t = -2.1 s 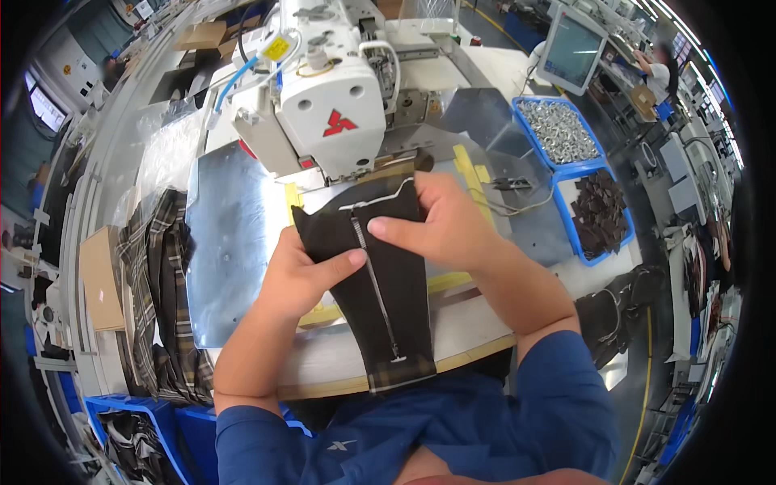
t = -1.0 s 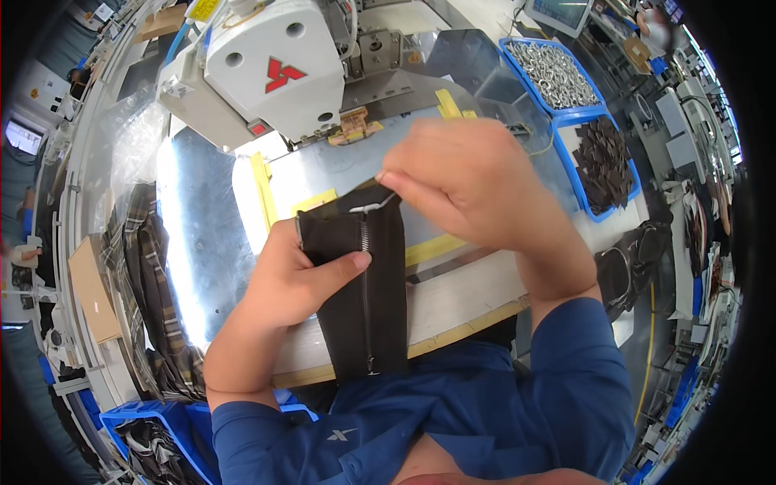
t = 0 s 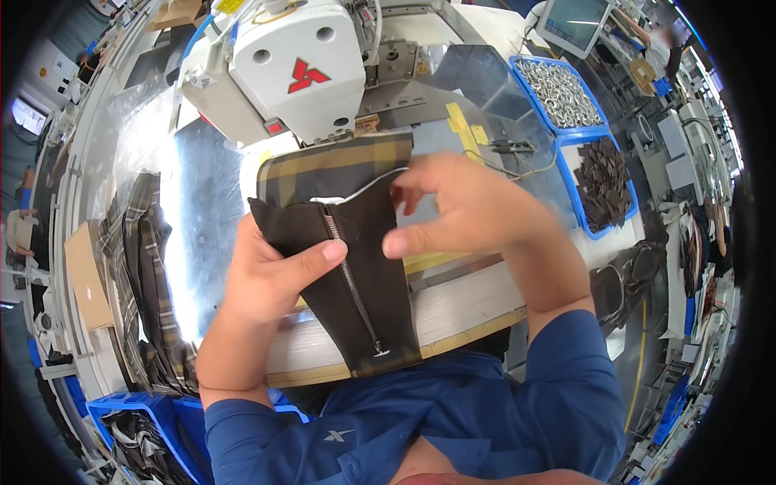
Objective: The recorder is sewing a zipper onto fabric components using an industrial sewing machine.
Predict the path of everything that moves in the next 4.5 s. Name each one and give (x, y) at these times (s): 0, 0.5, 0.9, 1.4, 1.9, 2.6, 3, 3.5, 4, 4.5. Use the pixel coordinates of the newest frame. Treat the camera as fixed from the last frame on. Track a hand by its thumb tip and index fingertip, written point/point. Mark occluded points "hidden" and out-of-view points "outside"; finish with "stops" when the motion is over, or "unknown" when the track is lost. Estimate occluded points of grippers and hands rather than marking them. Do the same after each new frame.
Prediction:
dark zippered fabric panel with plaid backing: (348, 267) (374, 274) (381, 277) (387, 277) (386, 258) (382, 260) (362, 264) (367, 287) (359, 305) (362, 303)
left hand: (341, 244)/(338, 196) (375, 272)/(373, 246) (387, 299)/(381, 280) (350, 290)/(360, 288) (354, 309)/(375, 294) (336, 310)/(369, 319) (337, 301)/(354, 306) (341, 319)/(354, 325) (351, 325)/(368, 340) (349, 328)/(361, 329)
right hand: (389, 243)/(376, 207) (404, 223)/(371, 192) (387, 261)/(355, 222) (382, 278)/(355, 220) (380, 278)/(357, 231) (376, 277)/(365, 248) (392, 267)/(380, 161) (400, 274)/(390, 254) (395, 302)/(382, 286) (399, 308)/(387, 299)

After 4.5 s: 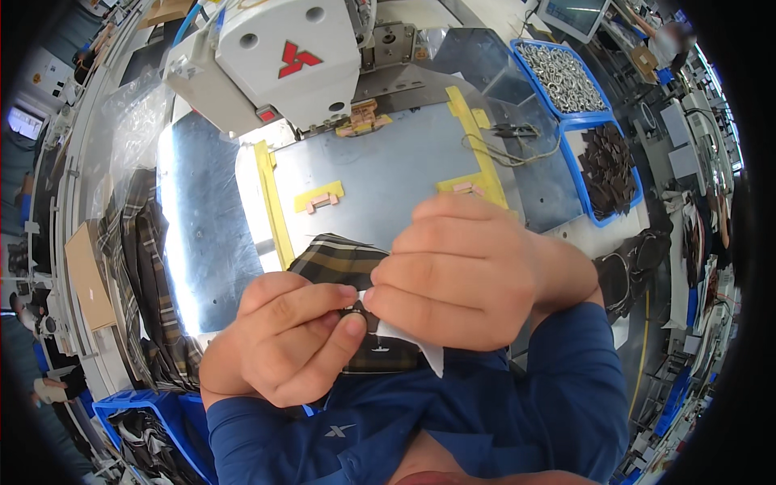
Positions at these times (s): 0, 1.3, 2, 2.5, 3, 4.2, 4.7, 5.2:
dark zippered fabric panel with plaid backing: (360, 297) (355, 324) (364, 323) (371, 323) (373, 296) (358, 288) (360, 307) (378, 252)
left hand: (348, 323)/(360, 324) (331, 359)/(332, 328) (330, 339)/(338, 323) (355, 334)/(353, 335) (343, 316)/(363, 235) (363, 319)/(372, 300) (358, 328)/(361, 304) (357, 186)/(348, 169)
right hand: (400, 301)/(386, 292) (403, 332)/(395, 321) (405, 335)/(401, 325) (411, 337)/(401, 326) (387, 257)/(389, 236) (403, 329)/(399, 326) (395, 303)/(384, 295) (364, 172)/(380, 174)

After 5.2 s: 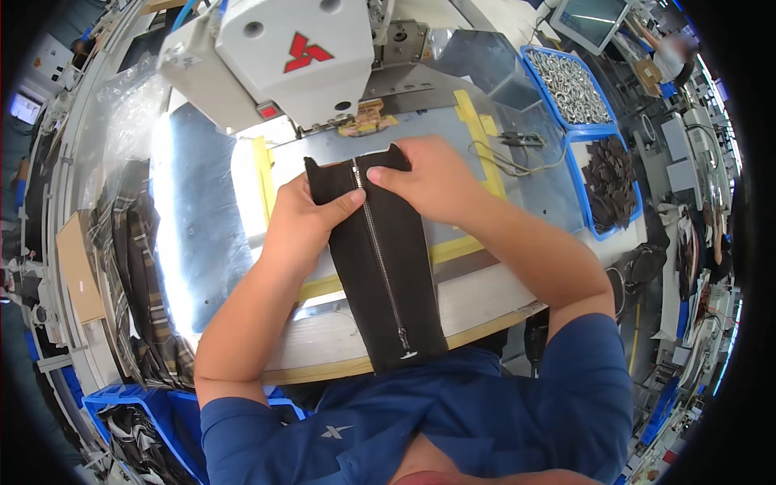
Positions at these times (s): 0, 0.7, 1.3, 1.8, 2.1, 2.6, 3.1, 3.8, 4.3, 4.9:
dark zippered fabric panel with plaid backing: (380, 257) (395, 238) (394, 226) (395, 226) (395, 226) (395, 228) (394, 236) (393, 238) (397, 235) (395, 228)
small dark brown tab: hidden hidden hidden hidden hidden hidden hidden (588, 165) (382, 139) (378, 150)
left hand: (362, 188)/(352, 169) (392, 218)/(371, 154) (391, 224)/(374, 153) (390, 220)/(377, 151) unknown
right hand: (370, 174)/(385, 177) (384, 144)/(407, 141) (389, 146)/(401, 144) (381, 195)/(380, 155) (380, 198)/(381, 156) (379, 197)/(381, 155) (387, 194)/(395, 161) (582, 178)/(584, 167) (392, 143)/(393, 140) (392, 161)/(385, 141)

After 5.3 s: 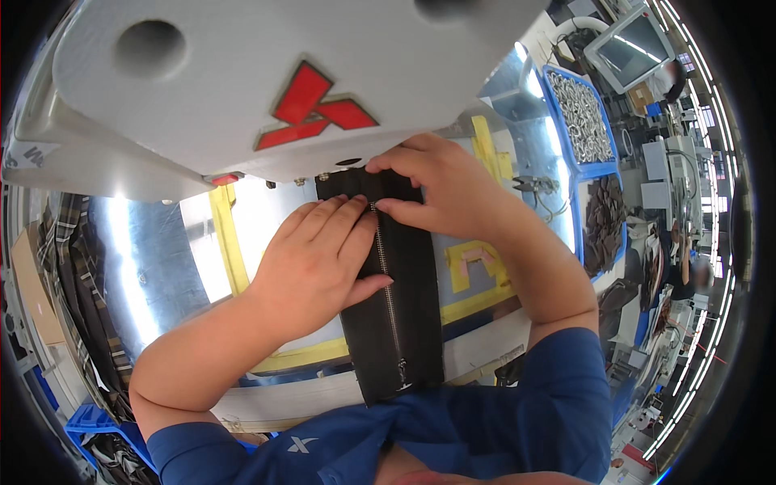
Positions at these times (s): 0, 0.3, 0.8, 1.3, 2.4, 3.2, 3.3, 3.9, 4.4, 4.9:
dark zippered fabric panel with plaid backing: (388, 295) (389, 296) (389, 294) (389, 292) (389, 289) (389, 290) (389, 289) (388, 296) (363, 295) (361, 294)
small dark brown tab: (373, 187) (370, 184) (366, 190) hidden (369, 188) (367, 188) (368, 188) (368, 188) (339, 176) (336, 181)
left hand: (378, 281)/(369, 216) (378, 282)/(368, 215) (377, 279)/(364, 211) (377, 279)/(364, 210) (377, 274)/(363, 208) (375, 271)/(364, 202) (374, 271)/(363, 202) (370, 272)/(358, 201) (351, 252)/(330, 197) (348, 250)/(327, 204)
right hand: (393, 200)/(384, 171) (392, 208)/(383, 186) (384, 206)/(380, 183) (423, 214)/(411, 191) (391, 206)/(381, 186) (389, 203)/(374, 186) (389, 203)/(375, 187) (404, 202)/(385, 191) (393, 190)/(358, 182) (393, 194)/(354, 181)

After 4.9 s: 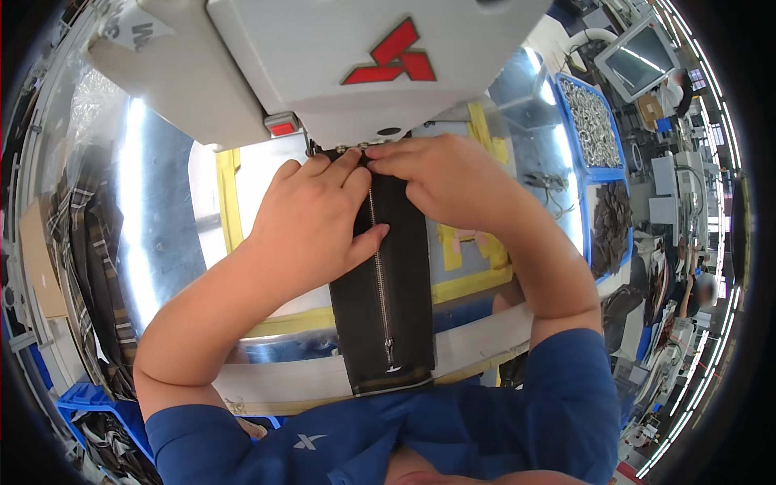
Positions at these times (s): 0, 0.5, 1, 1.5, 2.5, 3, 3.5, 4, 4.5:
dark zippered fabric panel with plaid backing: (381, 273) (382, 266) (380, 273) (395, 271) (404, 276) stops
small dark brown tab: (365, 161) (367, 159) (366, 162) (395, 164) stops
silver metal ring: hidden hidden hidden hidden (437, 148) (396, 175) stops
left hand: (371, 229)/(354, 183) (371, 231)/(355, 182) (369, 237)/(357, 182) (384, 249)/(380, 177) (392, 256)/(395, 197) (396, 257)/(390, 185) (396, 265)/(391, 184) (395, 259)/(389, 181) (391, 260)/(390, 180)
right hand: (417, 178)/(380, 165) (417, 181)/(384, 167) (412, 189)/(381, 171) (431, 188)/(405, 169) (458, 147)/(455, 135) (407, 176)/(398, 168) (405, 160)/(411, 156) (418, 189)/(404, 169) (413, 186)/(404, 166)

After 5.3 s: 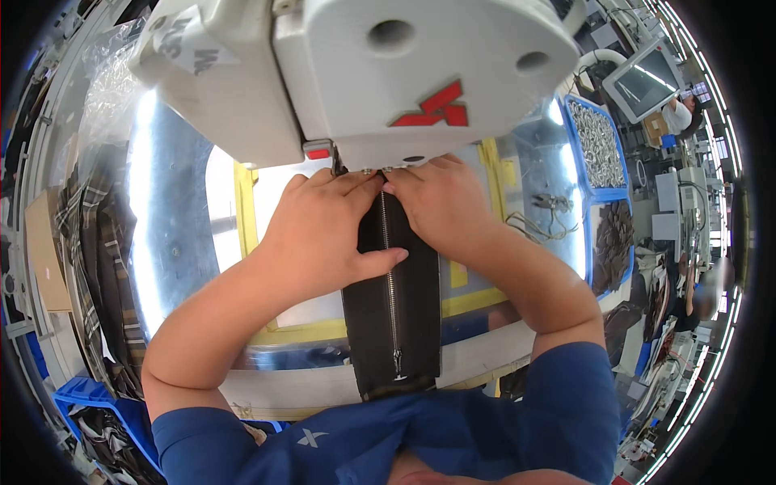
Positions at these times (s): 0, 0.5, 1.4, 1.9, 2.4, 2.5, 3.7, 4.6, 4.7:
left hand: (391, 253)/(375, 182) (393, 257)/(380, 183) (393, 262)/(378, 188) (398, 294)/(371, 190) (396, 288)/(371, 182) (394, 289)/(370, 180) (396, 281)/(369, 174) (392, 276)/(368, 177) (391, 275)/(367, 177)
right hand: (399, 189)/(393, 171) (407, 196)/(403, 184) (392, 227)/(395, 183) (381, 259)/(392, 185) (382, 251)/(394, 176) stops

